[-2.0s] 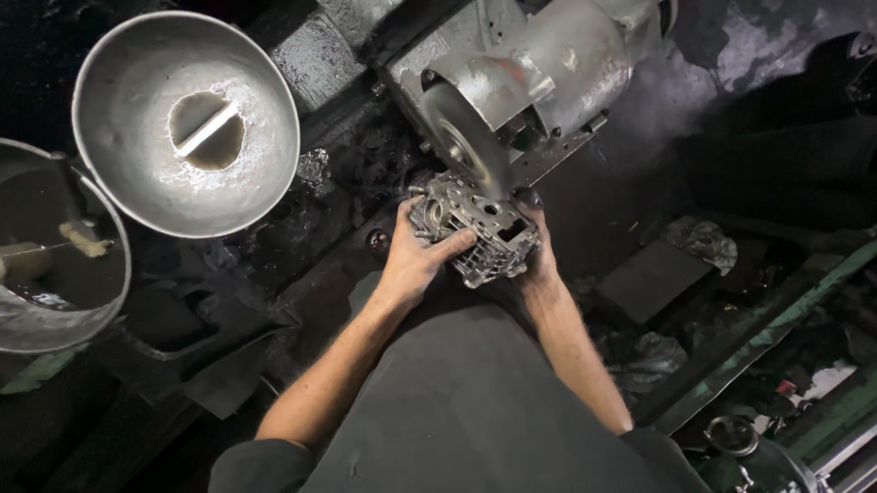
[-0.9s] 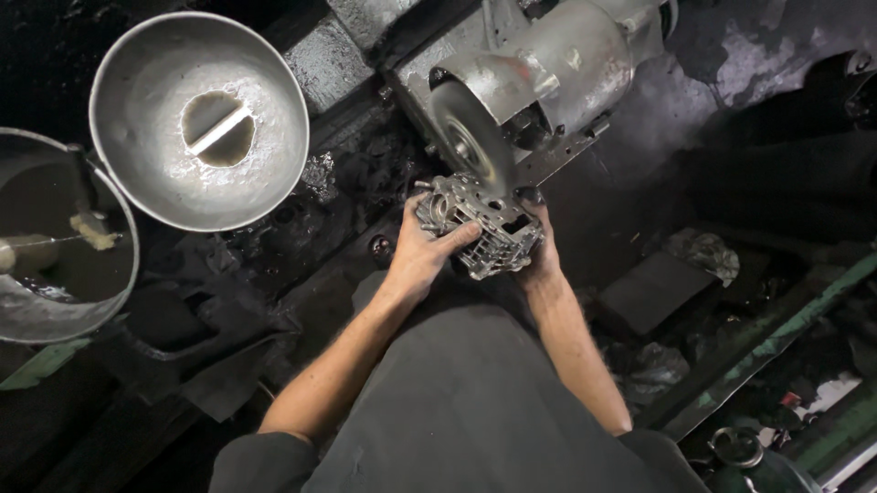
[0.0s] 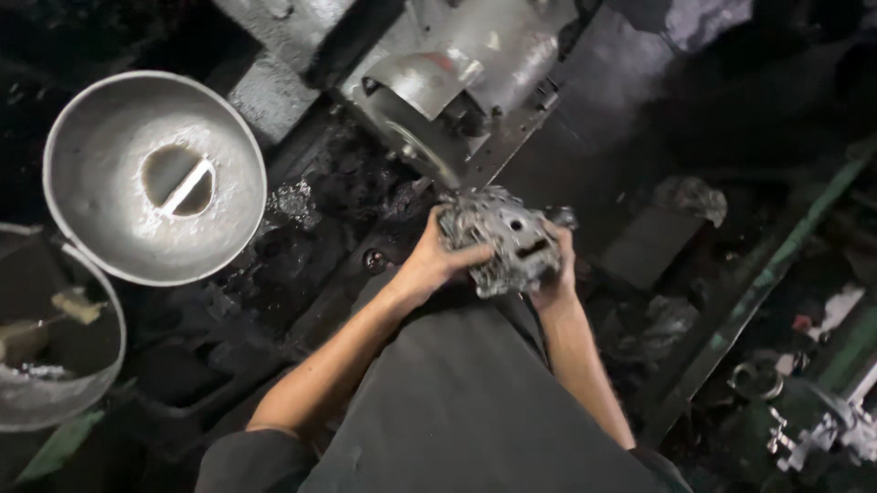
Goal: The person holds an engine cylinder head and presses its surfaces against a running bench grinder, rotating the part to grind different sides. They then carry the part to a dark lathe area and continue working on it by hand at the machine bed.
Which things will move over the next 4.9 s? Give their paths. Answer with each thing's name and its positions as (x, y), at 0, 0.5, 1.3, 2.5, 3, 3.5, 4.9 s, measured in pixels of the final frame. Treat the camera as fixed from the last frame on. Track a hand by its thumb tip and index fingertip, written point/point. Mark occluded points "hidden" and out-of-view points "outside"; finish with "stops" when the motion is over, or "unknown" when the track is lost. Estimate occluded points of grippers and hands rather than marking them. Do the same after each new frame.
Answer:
metal engine cylinder head: (500, 242) (519, 293) (423, 227) (435, 228) (440, 218) (450, 218) (445, 211)
left hand: (483, 247)/(456, 202) (454, 330)/(481, 237) (331, 351)/(279, 332) (414, 257)/(399, 238) (420, 234)/(403, 222) (431, 227)/(414, 217) (429, 228)/(413, 219)
right hand: (553, 221)/(516, 210) (584, 291)/(594, 261) (463, 218)/(424, 210) (496, 200)/(465, 199) (502, 183)/(473, 188) (507, 183)/(483, 190) (500, 172)/(476, 177)

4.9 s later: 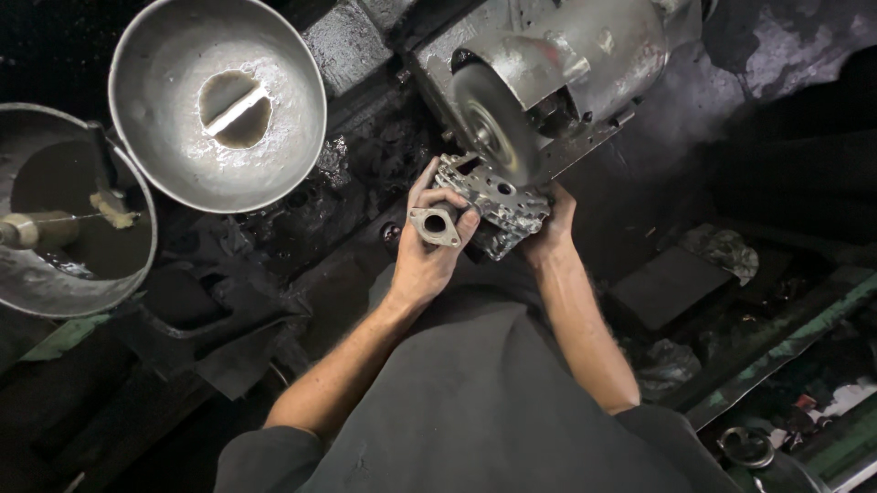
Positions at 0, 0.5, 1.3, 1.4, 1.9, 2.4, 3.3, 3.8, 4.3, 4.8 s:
metal engine cylinder head: (489, 205) (491, 207) (543, 293) (543, 298) (530, 303) (486, 258) (530, 222) (483, 213) (520, 212) (525, 214)
left hand: (474, 218)/(460, 205) (483, 219)/(469, 206) (493, 288)/(492, 272) (493, 295)/(495, 276) (482, 312)/(471, 290) (459, 299)/(438, 225) (496, 227)/(478, 188) (475, 222)/(444, 173) (502, 205)/(497, 176) (499, 206)/(488, 171)
right hand: (550, 180)/(524, 179) (549, 187)/(521, 184) (651, 297)/(597, 279) (644, 305)/(573, 284) (628, 310)/(566, 288) (556, 270)/(534, 240) (581, 226)/(554, 215) (539, 215)/(508, 201) (574, 217)/(542, 203) (580, 216)/(543, 203)

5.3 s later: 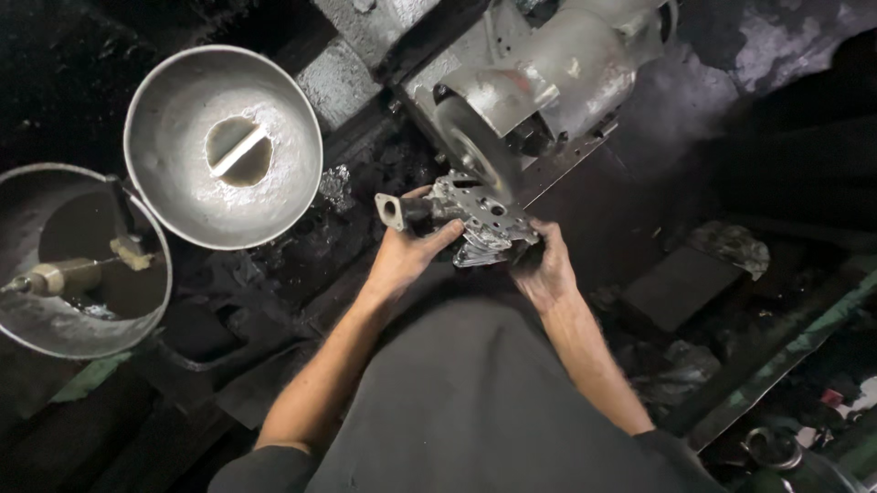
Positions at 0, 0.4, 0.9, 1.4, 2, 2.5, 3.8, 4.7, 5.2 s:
metal engine cylinder head: (481, 223) (568, 268) (588, 340) (502, 266) (501, 251) (551, 297) (481, 248) (542, 301) (491, 263)
left hand: (466, 227)/(442, 189) (525, 277)/(517, 214) (541, 305)/(560, 271) (472, 258)/(468, 226) (465, 219)/(467, 209) (535, 254)/(560, 247) (457, 259)/(446, 211) (493, 267)/(526, 256) (461, 269)/(460, 212)
right hand: (534, 220)/(508, 210) (620, 302)/(607, 268) (676, 328)/(644, 304) (564, 280)/(537, 253) (548, 264)/(534, 238) (681, 335)/(627, 299) (536, 228)/(510, 221) (622, 289)/(579, 258) (546, 244)/(506, 227)

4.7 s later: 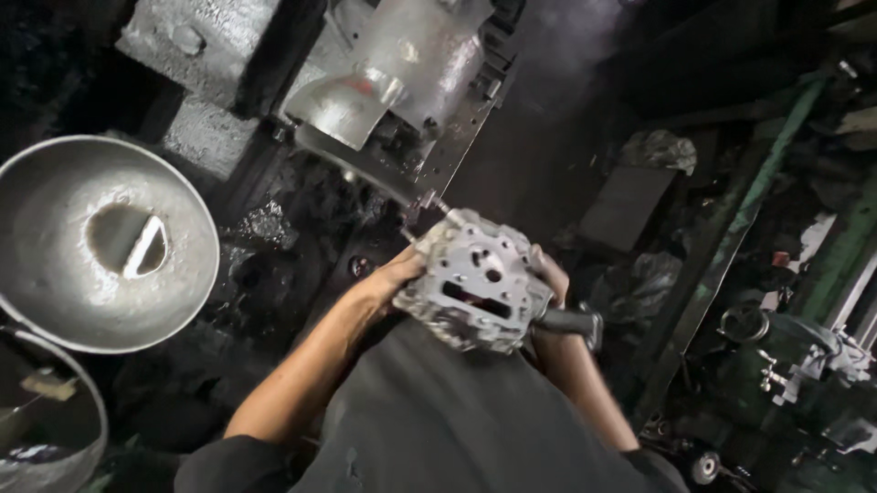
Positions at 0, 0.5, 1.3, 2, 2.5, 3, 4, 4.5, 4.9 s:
metal engine cylinder head: (477, 281) (415, 263) (407, 242) (420, 244) (433, 243) (515, 265) (460, 244) (535, 267) (544, 277)
left hand: (415, 267)/(452, 241) (383, 282)/(370, 222) (378, 254)/(359, 213) (383, 255)/(377, 210) (398, 243)/(397, 206) (461, 331)/(463, 220) (454, 263)/(408, 214) (481, 297)/(475, 247) (494, 322)/(475, 222)
right hand: (543, 244)/(499, 226) (459, 226)/(420, 222) (445, 207)/(410, 212) (461, 209)/(430, 213) (474, 211)/(440, 211) (566, 256)/(536, 217) (489, 214)/(450, 212) (591, 271)/(567, 231) (587, 264)/(542, 236)

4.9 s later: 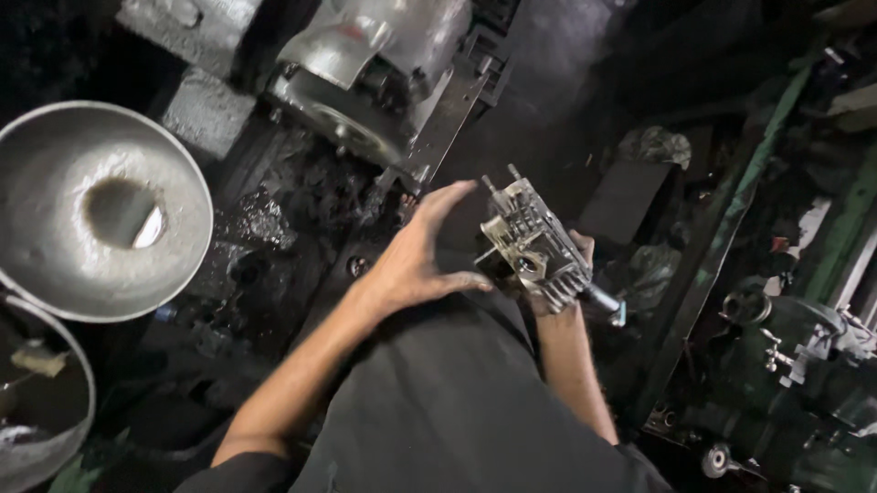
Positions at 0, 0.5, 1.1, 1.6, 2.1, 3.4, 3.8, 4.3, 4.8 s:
metal engine cylinder head: (534, 246) (494, 253) (493, 253) (485, 188) (465, 172) (407, 221) (455, 256) (479, 212) (472, 164)
left hand: (483, 281)/(460, 178) (459, 235)/(465, 200) (423, 210)/(468, 223) (425, 197)/(453, 173) (423, 183)/(449, 161) (379, 226)/(390, 208) (415, 248)/(425, 229) (428, 214)/(458, 189) (417, 179)/(454, 158)
right hand: (577, 231)/(532, 205) (553, 282)/(538, 273) (520, 205)/(494, 205) (496, 189)/(523, 156) (464, 173)/(495, 135) (424, 217)/(434, 184) (462, 230)/(460, 202) (520, 223)/(521, 194) (483, 183)/(519, 133)

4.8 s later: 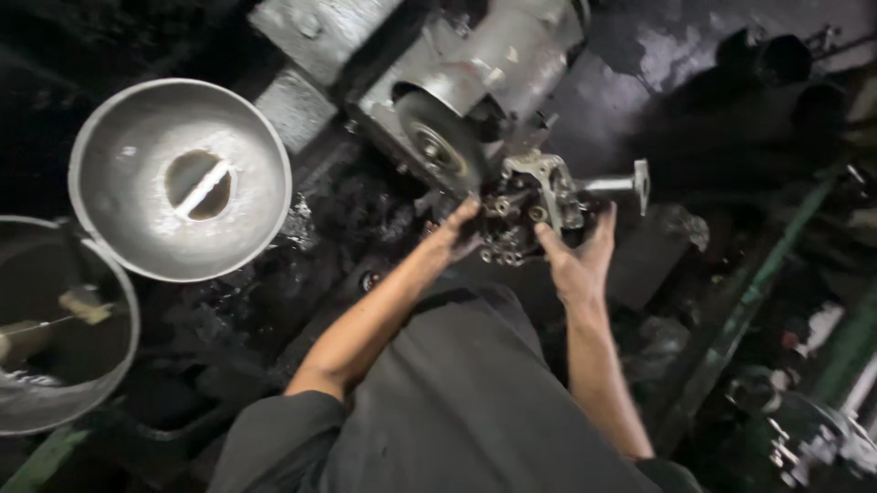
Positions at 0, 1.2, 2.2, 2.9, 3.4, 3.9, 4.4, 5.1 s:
metal engine cylinder head: (528, 208) (486, 224) (457, 253) (487, 245) (474, 240) (463, 237) (461, 261) (454, 265)
left hand: (471, 211)/(506, 199) (455, 196)/(489, 192) (402, 222)/(445, 219) (448, 210)/(466, 211) (443, 209)/(458, 211) (431, 202)/(454, 212) (418, 236)/(437, 240) (378, 318)/(367, 253)
right hand: (540, 227)/(582, 189) (500, 226)/(527, 189) (491, 250)/(490, 206) (520, 208)/(510, 209) (520, 203)/(494, 199) (506, 195)/(478, 197) (498, 217)/(462, 217) (468, 291)/(492, 240)

